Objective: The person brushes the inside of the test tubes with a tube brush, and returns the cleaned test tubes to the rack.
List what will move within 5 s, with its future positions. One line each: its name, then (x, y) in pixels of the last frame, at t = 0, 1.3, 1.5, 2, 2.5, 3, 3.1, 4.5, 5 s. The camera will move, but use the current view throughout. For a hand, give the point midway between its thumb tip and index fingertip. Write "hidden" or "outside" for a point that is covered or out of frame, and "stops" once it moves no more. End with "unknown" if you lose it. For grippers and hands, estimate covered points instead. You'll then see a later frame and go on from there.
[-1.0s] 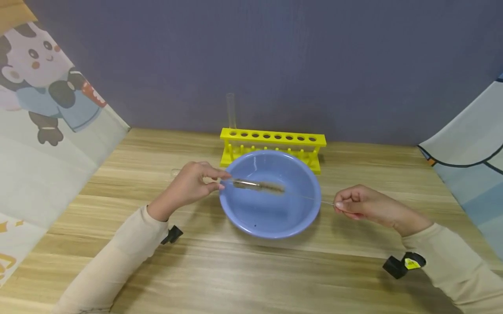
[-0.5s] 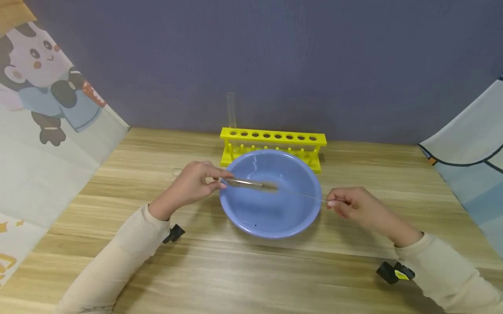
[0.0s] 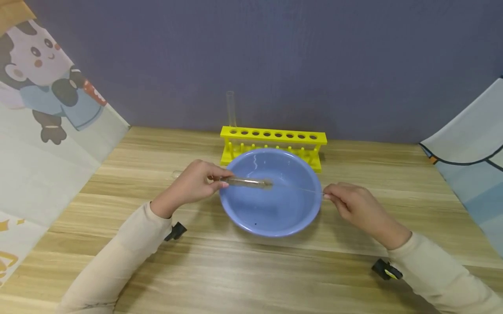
clear glass test tube: (221, 179) (234, 183) (236, 182) (240, 182) (242, 182) (246, 182) (247, 182) (249, 184) (250, 185)
wire-handled tube brush: (283, 187) (288, 184) (287, 184) (282, 184) (276, 186) (274, 187) (273, 188) (267, 187) (267, 187)
left hand: (231, 182) (250, 188) (252, 188) (255, 187) (258, 186) (261, 187) (262, 187) (264, 189) (265, 190)
right hand: (327, 199) (339, 183) (337, 183) (329, 188) (317, 199) (315, 205) (313, 206) (303, 193) (307, 189)

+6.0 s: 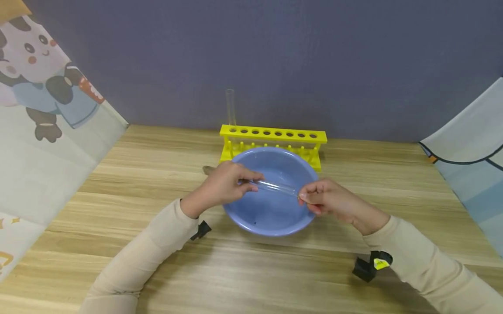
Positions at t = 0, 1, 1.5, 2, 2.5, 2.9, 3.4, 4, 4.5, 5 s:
clear glass test tube: (250, 181) (248, 185) (244, 188) (243, 187) (242, 185) (241, 181) (238, 181) (238, 179) (233, 179) (229, 180)
wire-handled tube brush: (267, 186) (271, 191) (275, 194) (279, 193) (279, 190) (279, 188) (284, 191) (288, 192) stops
left hand: (263, 187) (260, 190) (255, 192) (255, 193) (255, 190) (253, 186) (250, 184) (249, 183) (245, 184) (240, 185)
right hand: (303, 204) (308, 205) (317, 199) (324, 196) (321, 201) (322, 205) (328, 208) (336, 209) stops

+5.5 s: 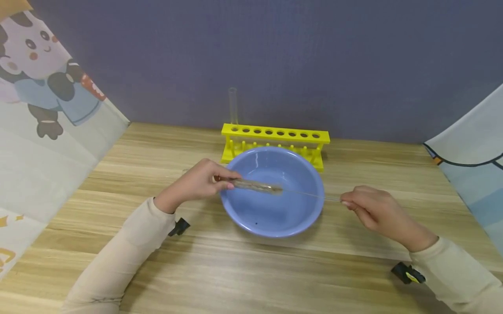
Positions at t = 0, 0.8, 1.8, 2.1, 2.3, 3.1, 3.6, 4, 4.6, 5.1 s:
clear glass test tube: (229, 181) (224, 183) (221, 178) (219, 178) (220, 178) (219, 178) (213, 175) (210, 175) (217, 177) (218, 178)
wire-handled tube brush: (296, 192) (302, 193) (312, 192) (313, 194) (316, 196) (319, 197) (323, 193) stops
left hand: (239, 186) (234, 187) (229, 184) (228, 183) (229, 184) (228, 182) (223, 179) (221, 178) (226, 180) (228, 181)
right hand: (348, 207) (363, 199) (366, 206) (370, 213) (374, 217) (377, 218) (377, 213) (384, 211) (381, 210) (378, 208)

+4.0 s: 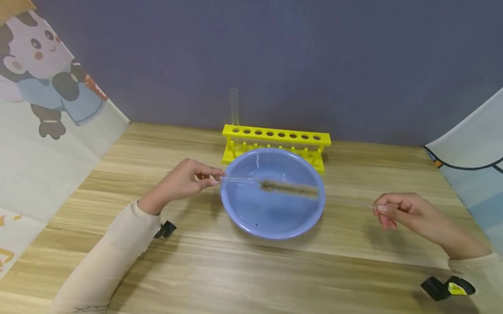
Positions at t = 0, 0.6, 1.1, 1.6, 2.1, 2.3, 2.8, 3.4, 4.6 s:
clear glass test tube: (211, 177) (218, 178) (219, 179) (218, 179) (218, 180) (218, 182) (220, 183) (223, 185) (226, 182)
wire-handled tube brush: (329, 196) (327, 196) (326, 194) (324, 194) (323, 194) (324, 196) (323, 195) (316, 197) (306, 193)
left hand: (221, 180) (227, 181) (228, 183) (228, 182) (228, 184) (229, 187) (231, 187) (233, 188) (236, 186)
right hand: (384, 214) (381, 213) (379, 212) (372, 210) (373, 206) (376, 204) (382, 197) (371, 203) (352, 205)

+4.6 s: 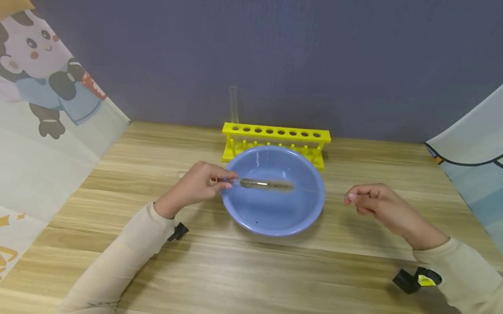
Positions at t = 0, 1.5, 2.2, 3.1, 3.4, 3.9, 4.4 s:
clear glass test tube: (226, 180) (227, 179) (230, 181) (235, 183) (236, 183) (239, 181) (241, 181)
wire-handled tube brush: (306, 190) (290, 187) (287, 189) (278, 191) (276, 191) (272, 190) (270, 189)
left hand: (236, 184) (239, 183) (242, 185) (248, 189) (249, 189) (252, 187) (255, 188)
right hand: (352, 202) (334, 202) (336, 196) (321, 206) (318, 206) (311, 209) (308, 209)

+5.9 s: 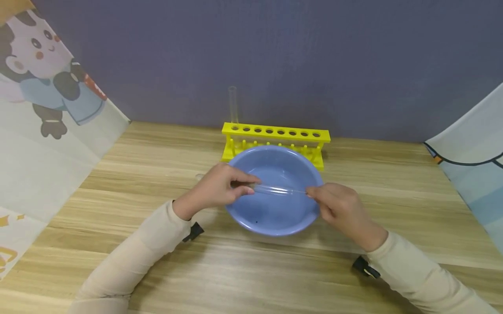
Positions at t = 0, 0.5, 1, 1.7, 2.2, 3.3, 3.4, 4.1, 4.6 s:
clear glass test tube: (244, 185) (243, 187) (243, 188) (237, 184) (235, 184) (224, 183) (223, 183) (212, 177) (219, 155)
wire-handled tube brush: (271, 189) (277, 192) (283, 193) (289, 193) (295, 194) (315, 188) (318, 187) (334, 181) (319, 189)
left hand: (259, 190) (257, 192) (255, 192) (249, 189) (245, 188) (234, 187) (233, 187) (223, 179) (225, 155)
right hand: (315, 195) (325, 196) (325, 201) (333, 205) (342, 207) (369, 193) (372, 191) (395, 180) (368, 190)

